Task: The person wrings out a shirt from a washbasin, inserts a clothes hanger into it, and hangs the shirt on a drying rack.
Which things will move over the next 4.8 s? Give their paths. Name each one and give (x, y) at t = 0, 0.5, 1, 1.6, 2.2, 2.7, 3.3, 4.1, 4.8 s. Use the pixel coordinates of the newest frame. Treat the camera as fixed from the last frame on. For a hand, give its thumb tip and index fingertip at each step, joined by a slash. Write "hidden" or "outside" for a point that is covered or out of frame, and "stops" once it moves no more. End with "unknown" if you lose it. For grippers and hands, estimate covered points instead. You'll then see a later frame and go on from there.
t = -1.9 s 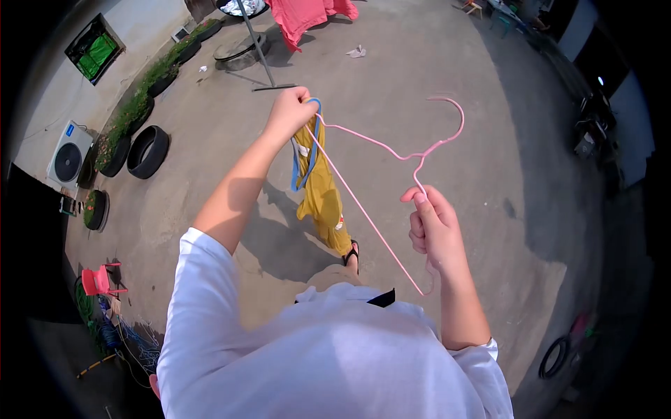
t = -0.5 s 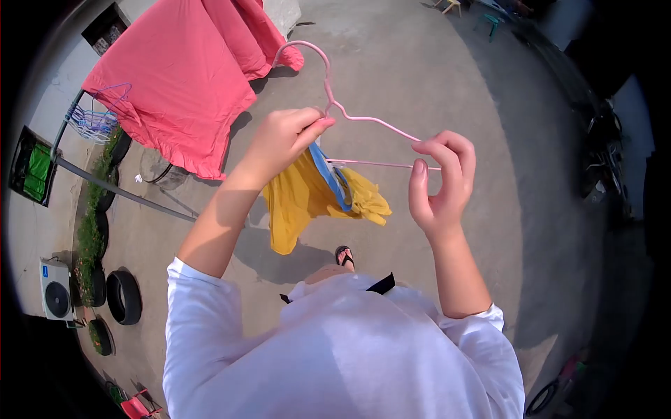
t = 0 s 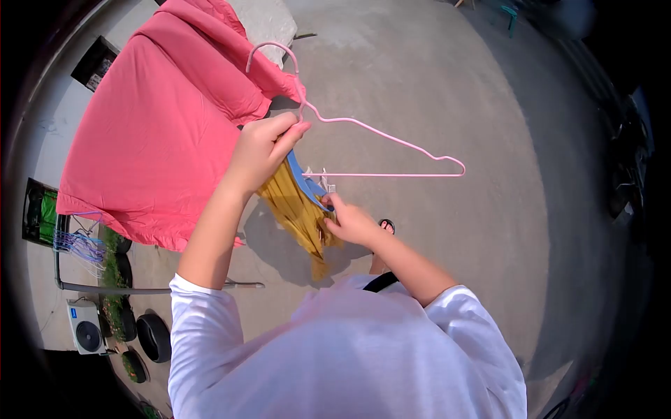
yellow shirt with blue collar: (297, 209) (299, 45) outside outside outside outside outside stops
pink clothes hanger: (315, 126) (264, 24) outside outside outside outside outside stops
left hand: (304, 127)/(290, 133) (260, 26)/(253, 31) outside outside outside outside outside outside outside
right hand: (331, 223)/(327, 206) (349, 33)/(344, 29) outside outside outside outside outside stops

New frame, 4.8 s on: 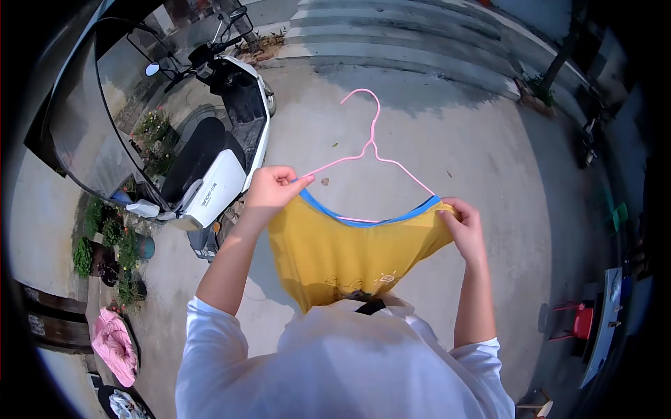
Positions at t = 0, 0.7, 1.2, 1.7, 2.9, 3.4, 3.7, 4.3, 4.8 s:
yellow shirt with blue collar: (351, 257) (333, 28) outside outside outside outside outside outside outside
pink clothes hanger: (370, 157) (328, 9) outside outside outside outside outside outside outside
left hand: (307, 177)/(291, 190) (302, 17)/(295, 21) outside outside outside outside outside outside outside
right hand: (441, 209)/(437, 203) (368, 19)/(366, 18) outside outside outside outside outside outside outside

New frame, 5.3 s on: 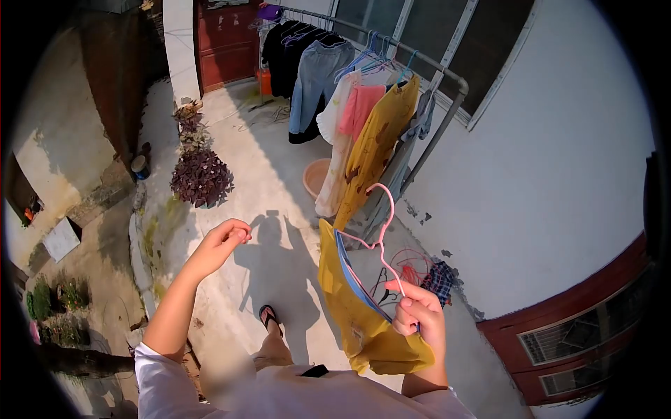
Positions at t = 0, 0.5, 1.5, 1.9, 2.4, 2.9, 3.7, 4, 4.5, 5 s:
yellow shirt with blue collar: (362, 325) (346, 164) (307, 99) (299, 71) (310, 47) (325, 48) (340, 88) (340, 67) (337, 93) (343, 98)
pink clothes hanger: (377, 249) (384, 140) (321, 91) (324, 63) (341, 30) (358, 23) (363, 38) (352, 36) (365, 50) (376, 58)
bunch of blue and purple hangers: (360, 61) (360, 61) (351, 51) (336, 46) (336, 36) (329, 43) stops
left hand: (245, 233)/(251, 231) (284, 103)/(286, 104) (346, 46)/(344, 49) (332, 43)/(331, 45) (322, 43)/(325, 31) (313, 44)/(318, 39) (334, 85)/(336, 92) (338, 63)/(342, 69) (324, 69)/(330, 75) (323, 73)/(325, 79)
right hand: (406, 303)/(390, 285) (394, 167)/(386, 162) (317, 99)/(319, 100) (317, 70)/(319, 69) (334, 36)/(337, 37) (355, 25)/(357, 26) (344, 60)/(353, 60) (341, 95)/(353, 93) (323, 128)/(325, 134) (328, 133)/(332, 137)

